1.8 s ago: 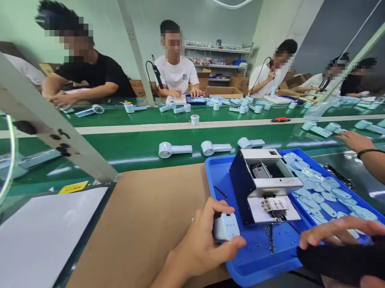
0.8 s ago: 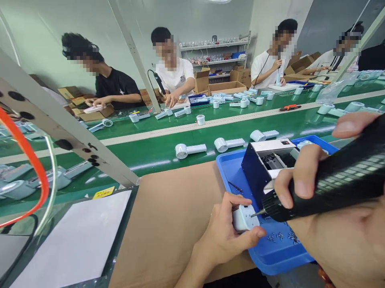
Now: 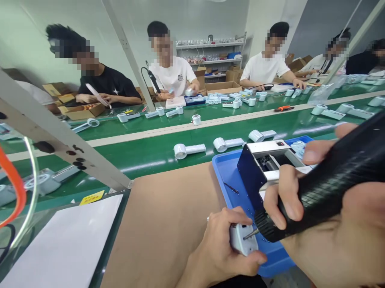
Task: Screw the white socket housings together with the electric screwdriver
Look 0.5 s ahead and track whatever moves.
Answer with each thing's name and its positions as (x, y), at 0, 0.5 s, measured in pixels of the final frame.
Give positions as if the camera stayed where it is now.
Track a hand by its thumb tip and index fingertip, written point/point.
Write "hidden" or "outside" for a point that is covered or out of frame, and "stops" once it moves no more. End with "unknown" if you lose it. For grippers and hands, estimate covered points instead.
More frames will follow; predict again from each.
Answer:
black electric screwdriver: (331, 180) (369, 166)
white socket housing: (244, 238) (239, 220)
left hand: (272, 271)/(247, 221) (260, 230)/(250, 207)
right hand: (324, 171)/(323, 134) (335, 172)/outside

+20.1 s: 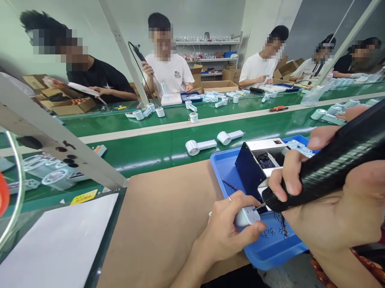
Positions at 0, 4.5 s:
left hand: (268, 226)/(259, 210) (262, 228)/(244, 205)

